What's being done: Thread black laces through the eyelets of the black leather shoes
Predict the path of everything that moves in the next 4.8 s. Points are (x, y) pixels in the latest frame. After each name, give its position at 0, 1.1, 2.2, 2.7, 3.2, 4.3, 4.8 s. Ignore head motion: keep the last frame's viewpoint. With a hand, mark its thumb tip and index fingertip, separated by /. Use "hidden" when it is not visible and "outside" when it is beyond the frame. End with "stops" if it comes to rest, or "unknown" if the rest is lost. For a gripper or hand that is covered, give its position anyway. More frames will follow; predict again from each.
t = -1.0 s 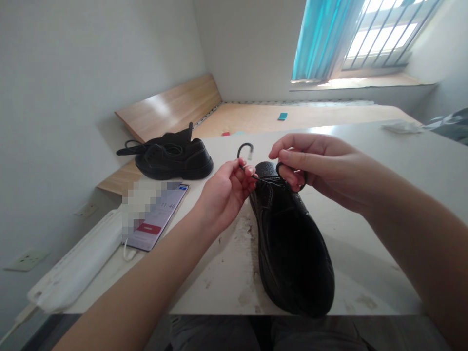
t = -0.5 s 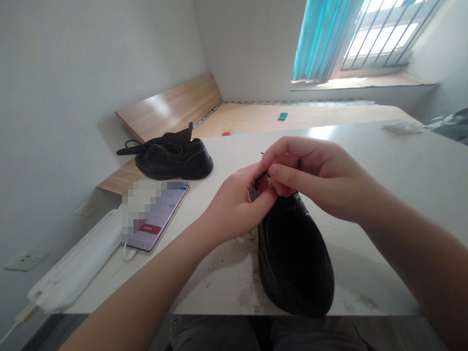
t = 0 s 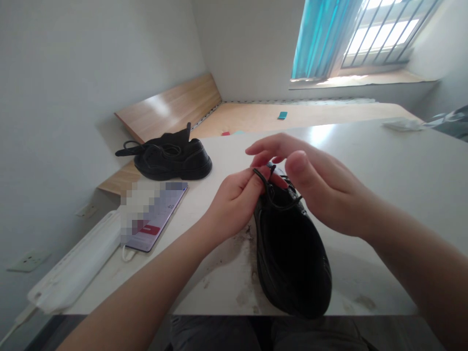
black shoelace: (271, 180) (262, 168) (260, 176) (259, 172) (259, 176) (269, 184) (278, 184)
left hand: (274, 166)/(271, 197) (257, 155)/(256, 197) (269, 164)/(284, 180) (258, 156)/(276, 172) (258, 157)/(272, 167) (240, 147)/(236, 170) (273, 184)/(257, 204)
right hand: (276, 154)/(252, 167) (260, 178)/(248, 165) (259, 170)/(283, 186) (274, 135)/(266, 159) (274, 163)/(253, 154) (275, 169)/(279, 176) (290, 198)/(315, 199)

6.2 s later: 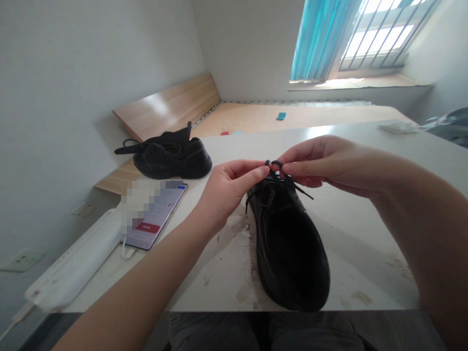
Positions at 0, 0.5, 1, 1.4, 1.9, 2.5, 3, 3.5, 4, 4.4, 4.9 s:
black shoelace: (273, 172) (272, 170) (272, 178) (272, 175) (272, 182) (270, 181) (272, 179) (272, 177) stops
left hand: (274, 168)/(274, 164) (274, 169)/(272, 167) (275, 164)/(267, 176) (283, 168)/(274, 178) (281, 174)/(282, 181) (272, 164)/(273, 187) (271, 162)/(273, 185) (273, 162)/(278, 186) (275, 163)/(271, 188) (276, 164)/(279, 180) (270, 163)/(271, 184)
right hand: (277, 171)/(277, 177) (264, 174)/(281, 173) (268, 180)/(287, 178) (261, 178)/(286, 180) (268, 177)/(284, 171) (276, 174)/(274, 174) (279, 170)/(271, 174) (279, 168)/(275, 170) (274, 171)/(276, 171) stops

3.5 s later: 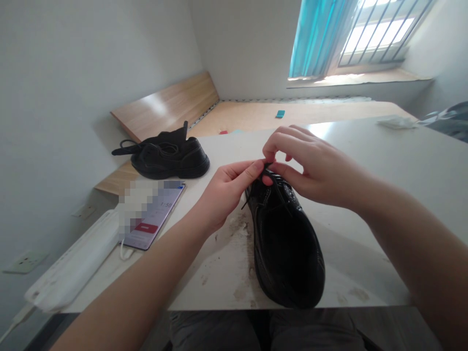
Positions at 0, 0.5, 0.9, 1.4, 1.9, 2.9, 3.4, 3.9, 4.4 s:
left hand: (268, 160)/(273, 184) (271, 161)/(267, 186) (271, 161)/(275, 178) (265, 161)/(267, 182) (270, 168)/(274, 167) (263, 175)/(267, 171) (262, 182)/(273, 179) (270, 187)/(264, 184) (263, 182)/(255, 187)
right hand: (275, 166)/(271, 168) (270, 169)/(272, 169) (269, 169)/(271, 171) (268, 170)/(270, 170) (273, 174)/(269, 175) (264, 160)/(272, 179) (266, 171)/(270, 181) (266, 172)/(276, 181) (279, 163)/(292, 166)

